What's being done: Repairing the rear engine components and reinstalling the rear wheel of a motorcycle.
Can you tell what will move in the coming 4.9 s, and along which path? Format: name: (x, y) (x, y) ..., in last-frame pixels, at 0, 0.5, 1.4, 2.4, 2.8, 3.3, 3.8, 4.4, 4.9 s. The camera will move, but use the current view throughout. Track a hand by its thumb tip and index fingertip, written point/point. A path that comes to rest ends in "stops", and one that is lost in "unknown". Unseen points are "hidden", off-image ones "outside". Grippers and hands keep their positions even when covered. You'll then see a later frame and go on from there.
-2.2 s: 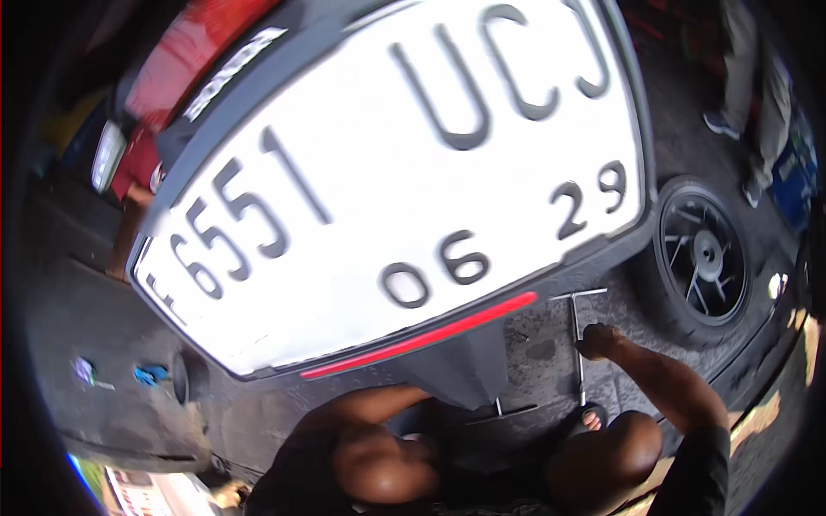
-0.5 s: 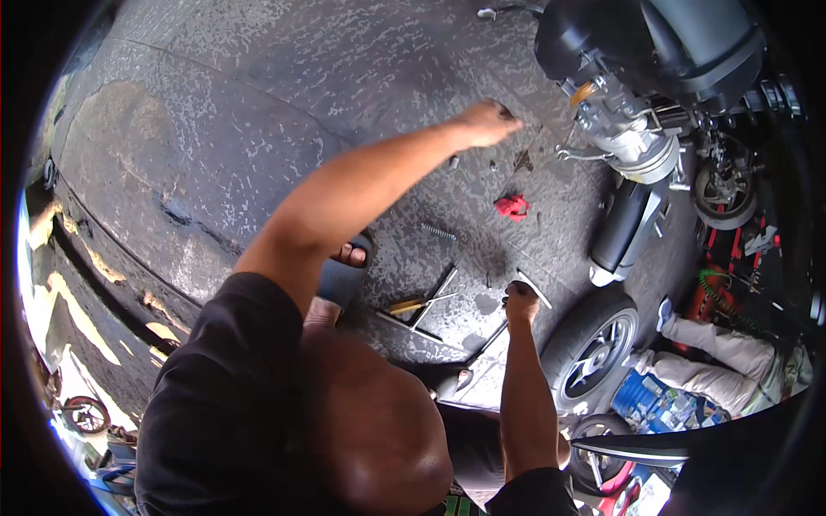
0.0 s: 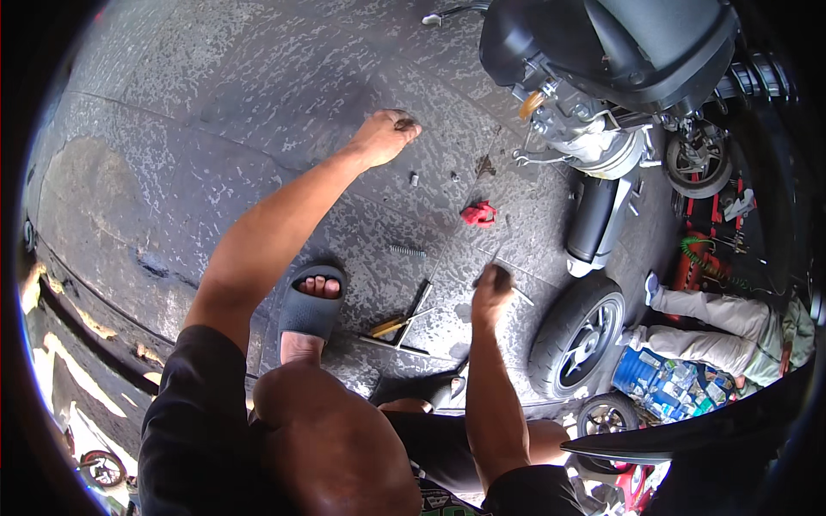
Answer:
short T-handle socket wrench: (413, 315) (413, 315) (413, 315) (413, 315) (457, 319) (553, 217) (573, 217) (566, 211) (561, 202)
yellow-handled screwdriver: (396, 324) (396, 324) (396, 324) (425, 294) (374, 294) stops
small steel bolt: (498, 257) (570, 170) (570, 152) hidden hidden hidden hidden hidden hidden
left hand: (419, 127)/(414, 129) (437, 140)/(433, 140) (431, 143)/(427, 147) (399, 309)/(395, 302) (447, 282)/(426, 269) (567, 200)/(560, 232) (580, 250)/(567, 271) (586, 246)/(569, 270) (581, 236)/(563, 257)
right hand: (493, 264)/(490, 270) (575, 178)/(564, 181) (568, 154)/(557, 165) (455, 298)/(459, 300) (436, 330)/(438, 335) (537, 268)/(533, 257) (566, 269)/(565, 261) (554, 322)/(549, 314) (546, 319)/(557, 288)

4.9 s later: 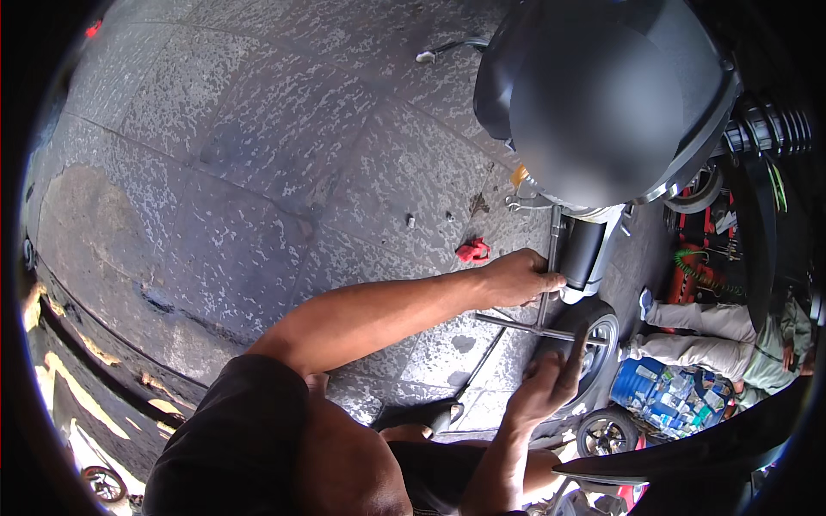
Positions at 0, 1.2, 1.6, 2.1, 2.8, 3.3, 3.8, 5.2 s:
short T-handle socket wrench: (552, 264) (565, 268) (555, 275) (552, 274) (448, 349) (441, 366) stops
small cylindrical metal pin: (410, 221) (410, 221) (410, 221) (410, 221) (425, 213) (436, 207) (511, 202) (514, 202)
left hand: (570, 281)/(554, 300) (658, 351)/(643, 327) (665, 356)/(639, 343) (671, 356)/(638, 352) (433, 190)/(426, 193) (446, 217)/(439, 207) (509, 197)/(507, 194) (515, 185)/(507, 178)
right hand: (538, 357)/(548, 328) (523, 305)/(542, 300) (517, 301)/(534, 290) (539, 305)/(544, 287) (427, 373)/(456, 358) (486, 248)/(494, 239) (514, 221)/(522, 206) (498, 198)/(522, 207)

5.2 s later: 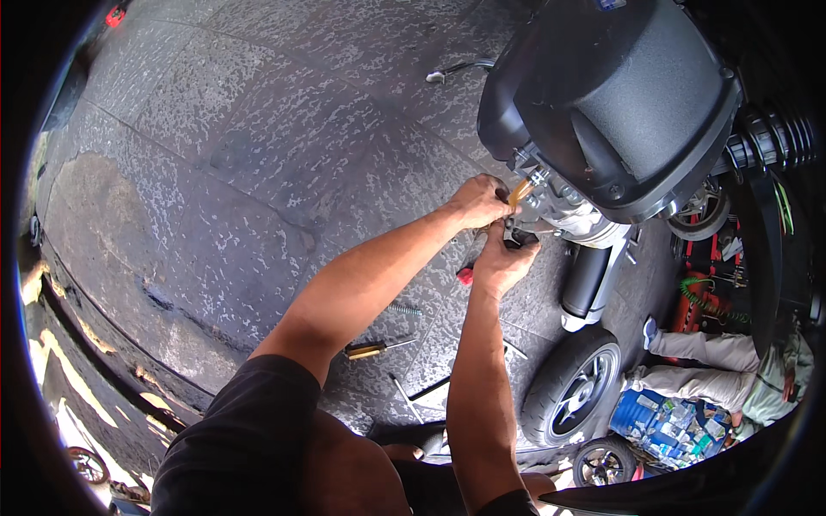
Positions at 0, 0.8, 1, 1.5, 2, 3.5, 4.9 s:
left hand: (515, 207)/(508, 200) (510, 222)/(503, 220) (509, 222)/(502, 216) (510, 221)/(504, 219) (506, 225)/(503, 219) (541, 197)/(542, 188) (544, 201)/(547, 203)
right hand: (498, 220)/(521, 229) (501, 226)/(514, 234) (501, 224)/(515, 233) (504, 227)/(515, 233) (503, 227)/(514, 233) (543, 219)/(536, 216) (546, 214)/(539, 214)

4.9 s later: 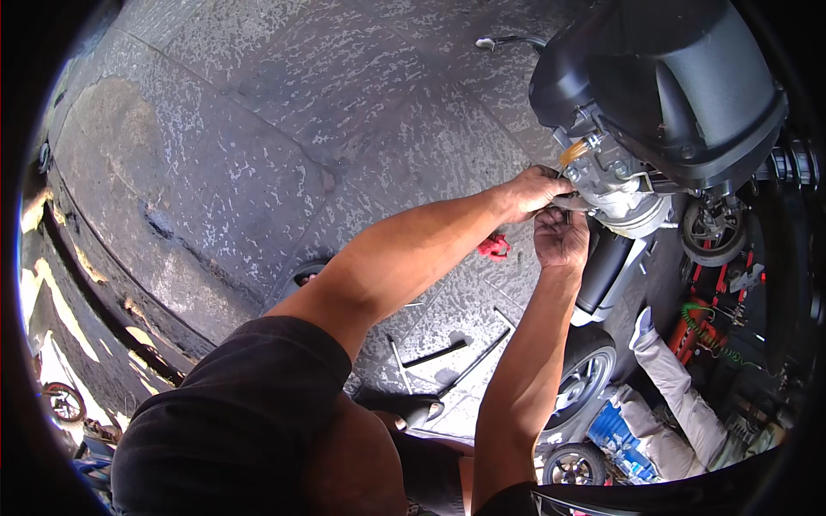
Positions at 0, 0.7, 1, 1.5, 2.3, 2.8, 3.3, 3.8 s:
left hand: (577, 182)/(579, 186) (573, 181)/(574, 183) (565, 179)/(561, 188) (559, 183)/(549, 192) (541, 193)/(540, 196) (542, 194)/(540, 198) (542, 195)/(540, 198) (545, 188)/(545, 197)
right hand: (575, 197)/(569, 196) (579, 201)/(572, 199) (546, 207)/(550, 208) (536, 190)/(548, 211) (555, 208)/(547, 208) stops

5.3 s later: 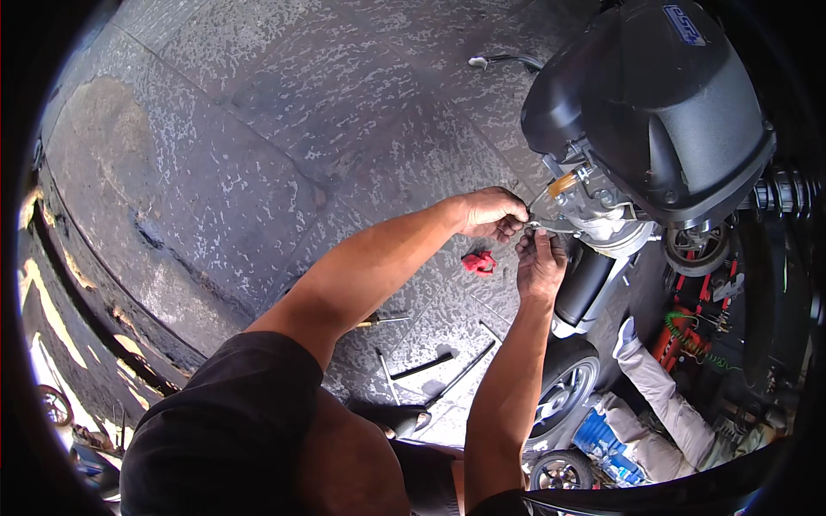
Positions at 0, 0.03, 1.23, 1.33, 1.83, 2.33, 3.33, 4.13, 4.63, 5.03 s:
thin metal brake rod: (537, 199) (537, 199) (539, 204) (542, 204) (540, 210) (533, 214) (532, 218) (529, 214) (523, 210) (519, 178)
left hand: (527, 216)/(521, 220) (527, 216)/(520, 220) (533, 207)/(532, 216) (540, 200)/(538, 210) (547, 210)/(537, 212) (543, 211)/(535, 208) (546, 204)/(540, 207) (542, 199)/(533, 199) (545, 204)/(531, 198) (507, 179)/(494, 189)
right hand: (542, 229)/(538, 228) (542, 228)/(538, 227) (522, 222)/(528, 225) (520, 215)/(533, 228) (525, 210)/(543, 223) (524, 212)/(529, 231) (520, 217)/(529, 233) (522, 211)/(525, 229) (515, 223)/(526, 233) (454, 242)/(466, 240)

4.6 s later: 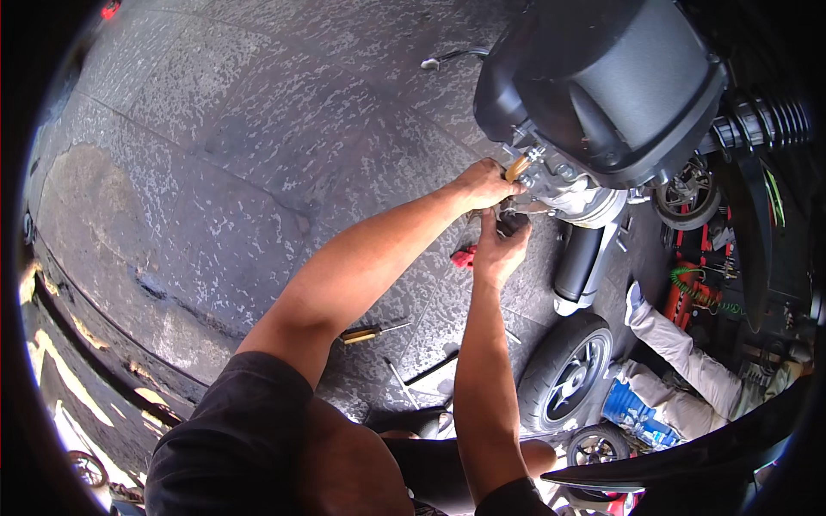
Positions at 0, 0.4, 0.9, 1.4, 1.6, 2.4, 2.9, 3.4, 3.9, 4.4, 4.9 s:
small adjuster nut: hidden (447, 221) (498, 236) (505, 219) (507, 216) (510, 222) (510, 219) (513, 221) (510, 218) (506, 212) (506, 212)
thin metal brake rod: (507, 200) (496, 170) (503, 188) (510, 205) (511, 203) (515, 207) (517, 207) (518, 207) (516, 205) stops
left hand: (527, 191)/(514, 187) (484, 173)/(474, 185) (483, 188)/(477, 191) (523, 189)/(513, 195) (522, 189)/(510, 195) (525, 192)/(516, 196) (526, 196)/(516, 196) (527, 193)/(517, 198) (525, 194)/(513, 192) stops
right hand: (500, 214)/(513, 222) (447, 243)/(458, 239) (496, 238)/(497, 232) (508, 221)/(510, 220) (511, 217)/(509, 217) (520, 222)/(499, 218) (519, 222)/(501, 219) (518, 223)/(496, 220) (524, 229)/(501, 218) stops

